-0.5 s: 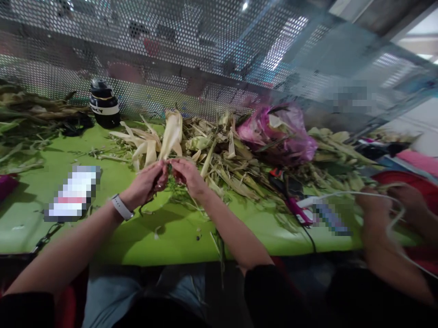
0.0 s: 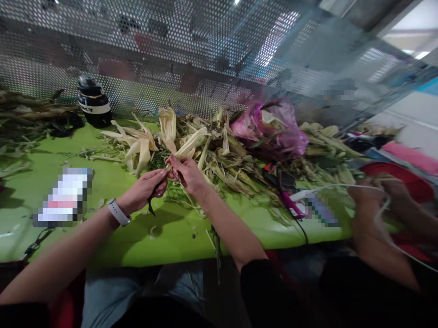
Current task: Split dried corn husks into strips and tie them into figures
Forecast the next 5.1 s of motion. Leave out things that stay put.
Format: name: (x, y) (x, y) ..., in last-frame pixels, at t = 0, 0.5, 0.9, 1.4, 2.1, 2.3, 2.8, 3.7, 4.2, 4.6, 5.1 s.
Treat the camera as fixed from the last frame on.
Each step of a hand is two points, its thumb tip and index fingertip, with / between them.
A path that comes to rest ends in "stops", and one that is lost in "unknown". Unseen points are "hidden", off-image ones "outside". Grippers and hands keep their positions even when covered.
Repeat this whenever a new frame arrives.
pale corn husk bundle with dark tail: (181, 155) (182, 152) (171, 149) (145, 139) (144, 139) (144, 139) (144, 139) (160, 148) (171, 159) (157, 145) (118, 113)
left hand: (169, 170)/(170, 179) (168, 172)/(166, 182) (161, 165)/(162, 173) (145, 151)/(148, 157) (145, 151)/(148, 157) (143, 151)/(148, 157) (144, 152)/(149, 158) (157, 163)/(160, 168) (163, 172)/(165, 177) (152, 160)/(152, 165) (116, 135)/(119, 139)
right hand: (170, 155)/(168, 165) (171, 155)/(168, 164) (174, 155)/(169, 154) (177, 176)/(168, 172) (185, 157)/(182, 156) (182, 163)/(178, 162) (166, 184)/(169, 183) (172, 168)/(176, 171) (169, 169)/(173, 172) (176, 167)/(178, 168) (186, 163)/(185, 159)

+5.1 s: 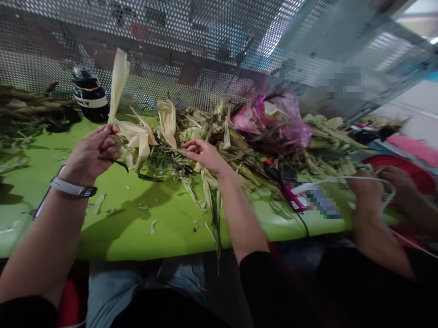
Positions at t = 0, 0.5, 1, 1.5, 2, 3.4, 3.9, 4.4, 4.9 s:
pale corn husk bundle with dark tail: (114, 106) (119, 106) (120, 110) (128, 113) (132, 115) (170, 153) (174, 174) (169, 145) (167, 143)
black-handled scissors: hidden (189, 169) (194, 165) (158, 177) (159, 178) (165, 188) stops
left hand: (112, 129)/(116, 132) (114, 130)/(120, 137) (116, 130)/(121, 139) (121, 136)/(128, 142) (125, 137)/(131, 144) (160, 166)/(164, 174) (169, 184)/(175, 191) (158, 157)/(157, 167) (153, 155)/(153, 162)
right hand: (186, 158)/(185, 154) (194, 174)/(195, 172) (201, 173)/(200, 166) (164, 183)/(168, 170) (166, 182)/(170, 177) (178, 154)/(181, 160) (170, 158)/(170, 161) (167, 167)/(161, 165) (164, 162)/(161, 152)

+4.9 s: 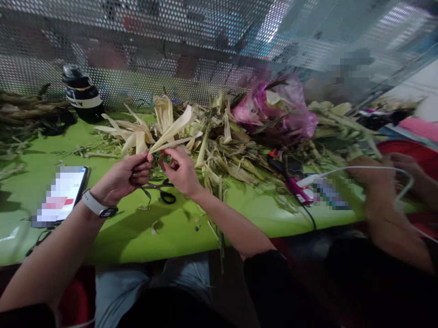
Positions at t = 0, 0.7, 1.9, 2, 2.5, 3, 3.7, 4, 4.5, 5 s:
pale corn husk bundle with dark tail: (163, 141) (167, 147) (168, 158) (167, 159) (170, 169) (173, 188) (165, 155) (162, 147) (167, 156) (168, 152)
left hand: (149, 155)/(149, 163) (152, 159)/(152, 167) (158, 163)/(151, 173) (160, 168)/(156, 176) (164, 178)/(167, 180) (167, 172)/(156, 186) (150, 156)/(146, 171) (155, 160)/(152, 173) (158, 164)/(153, 173) (155, 162)/(149, 173)
right hand: (161, 162)/(157, 151) (161, 171)/(154, 165) (157, 171)/(157, 175) (162, 161)/(163, 167) (164, 161)/(164, 167) (162, 165)/(163, 168) unknown

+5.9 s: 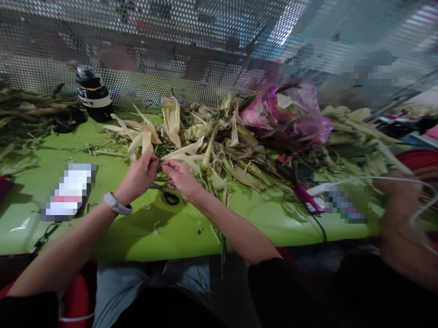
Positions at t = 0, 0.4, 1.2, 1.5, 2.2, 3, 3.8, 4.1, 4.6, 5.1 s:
pale corn husk bundle with dark tail: (175, 156) (173, 153) (181, 163) (177, 169) (172, 151) (176, 154) (163, 154) stops
left hand: (157, 163)/(158, 165) (161, 165)/(157, 171) (171, 180)/(171, 181) (172, 174)/(170, 180) (160, 160)/(157, 164) (168, 168)/(167, 171) (165, 172)/(165, 173) (165, 171)/(165, 164) (163, 164)/(164, 160) (165, 167)/(166, 166)
right hand: (159, 165)/(162, 169) (162, 163)/(162, 170) (168, 161)/(173, 167) (175, 155)/(172, 155) (161, 169)/(159, 168) (170, 158)/(174, 168) (167, 161)/(168, 168) (167, 163)/(168, 169) (166, 158)/(167, 165) (167, 158)/(168, 165)

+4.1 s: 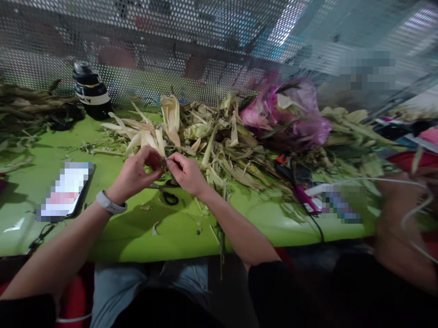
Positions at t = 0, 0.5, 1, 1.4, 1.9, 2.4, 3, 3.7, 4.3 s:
pale corn husk bundle with dark tail: (161, 151) (159, 153) (160, 154) (160, 161) (162, 169) (162, 170) (163, 172) (163, 174) (164, 164)
left hand: (164, 171)/(165, 163) (163, 164)/(164, 160) (165, 167)/(166, 165) (165, 165)/(164, 163) (169, 178)/(167, 176) (167, 176)/(162, 176) (165, 181)/(166, 176) (163, 180)/(162, 177) (164, 172)/(168, 166)
right hand: (166, 162)/(167, 168) (166, 157)/(166, 165) (166, 157)/(168, 165) (165, 160)/(168, 167) (166, 163)/(172, 170) (171, 183)/(169, 182) (169, 185)/(170, 186) (172, 183)/(161, 169) (166, 170)/(161, 171)

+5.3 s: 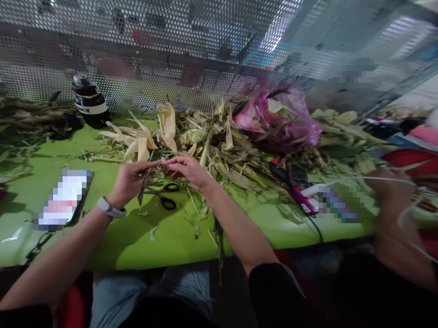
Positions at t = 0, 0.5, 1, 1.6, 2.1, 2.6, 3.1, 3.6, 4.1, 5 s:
pale corn husk bundle with dark tail: (157, 169) (155, 162) (156, 173) (163, 174) (163, 174) (166, 181) (169, 177) (169, 176) (167, 175) (166, 173)
left hand: (158, 173)/(161, 167) (150, 160)/(149, 158) (154, 166)/(156, 165) (158, 170)/(160, 177) (162, 172)/(161, 176) (164, 188)/(169, 186) (162, 181)/(170, 176) (162, 179)/(168, 176) (162, 179)/(165, 174) (163, 182)/(165, 169)
right hand: (167, 167)/(164, 167) (171, 165)/(171, 165) (168, 166)/(168, 167) (167, 180)/(168, 183) (173, 173)/(174, 176) (168, 178)/(168, 180) (173, 173)/(173, 176) (172, 169)/(176, 174) (165, 173)/(172, 179) (162, 173)/(168, 175)

